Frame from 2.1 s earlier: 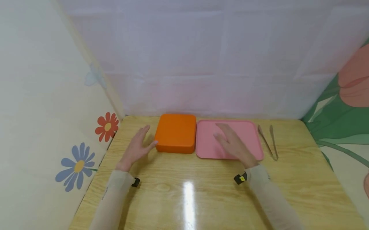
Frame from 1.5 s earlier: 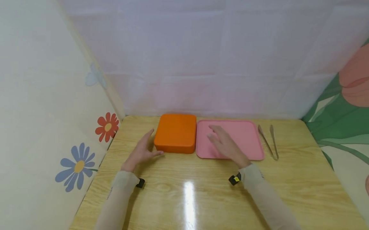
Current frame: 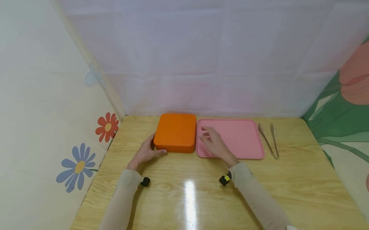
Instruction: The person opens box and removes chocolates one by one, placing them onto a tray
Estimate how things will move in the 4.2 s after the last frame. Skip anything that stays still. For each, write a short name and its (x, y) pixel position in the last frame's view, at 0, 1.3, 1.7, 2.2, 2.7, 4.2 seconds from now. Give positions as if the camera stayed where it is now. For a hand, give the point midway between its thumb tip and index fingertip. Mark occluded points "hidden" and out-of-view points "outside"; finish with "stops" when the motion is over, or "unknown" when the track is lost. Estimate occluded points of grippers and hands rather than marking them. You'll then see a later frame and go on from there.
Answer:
left hand: (157, 140) (157, 138) (157, 138) (157, 138) (157, 139) (154, 132)
right hand: (194, 131) (186, 135) stops

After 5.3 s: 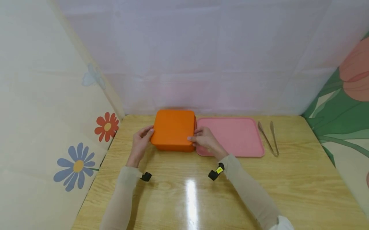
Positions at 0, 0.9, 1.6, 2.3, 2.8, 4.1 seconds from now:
orange box lid: (174, 127) (174, 132) (176, 136) (174, 141) (174, 146) (173, 154)
left hand: (147, 127) (147, 133) (148, 136) (147, 138) (146, 141) (145, 148)
right hand: (184, 136) (185, 136) (188, 135) (188, 139) (188, 144) (188, 153)

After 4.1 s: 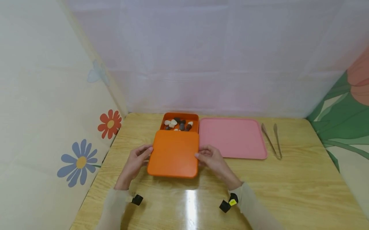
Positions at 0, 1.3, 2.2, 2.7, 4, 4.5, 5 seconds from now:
orange box lid: (175, 153) (172, 165) (172, 169) stops
left hand: (147, 147) (145, 157) (145, 161) (147, 162) (149, 164) stops
right hand: (190, 153) (188, 164) (188, 167) (189, 166) (187, 167) stops

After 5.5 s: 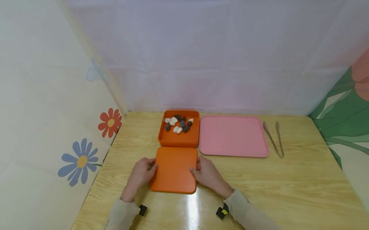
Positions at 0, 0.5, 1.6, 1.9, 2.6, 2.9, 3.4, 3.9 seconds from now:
left hand: (150, 163) (151, 163) (150, 161) (149, 156) (151, 143) (154, 142) (159, 145) (161, 145)
right hand: (187, 167) (187, 168) (189, 165) (191, 164) (205, 156) (214, 151) (218, 147) (229, 139)

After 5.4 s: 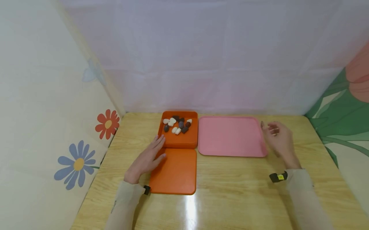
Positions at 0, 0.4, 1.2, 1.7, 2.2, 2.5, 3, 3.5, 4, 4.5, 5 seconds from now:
metal tongs: (270, 139) (270, 139) (272, 137) (272, 136) (271, 135) (274, 135) (275, 134) (272, 132) (271, 128) (267, 125) (263, 122)
right hand: (259, 126) (267, 128) (266, 132) (267, 135) (266, 136) (269, 136) (270, 134) (269, 132) (265, 129) (261, 126) (257, 124)

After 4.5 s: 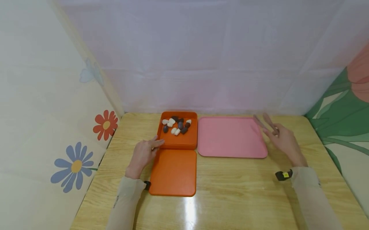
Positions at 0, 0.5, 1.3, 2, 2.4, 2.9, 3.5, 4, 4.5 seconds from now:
metal tongs: (268, 127) (264, 124) (255, 119) (247, 118) (240, 118) (230, 118) (220, 118) (212, 120) (205, 119)
right hand: (262, 127) (258, 125) (249, 122) (241, 121) (234, 122) (224, 122) (214, 123) (205, 122) (199, 122)

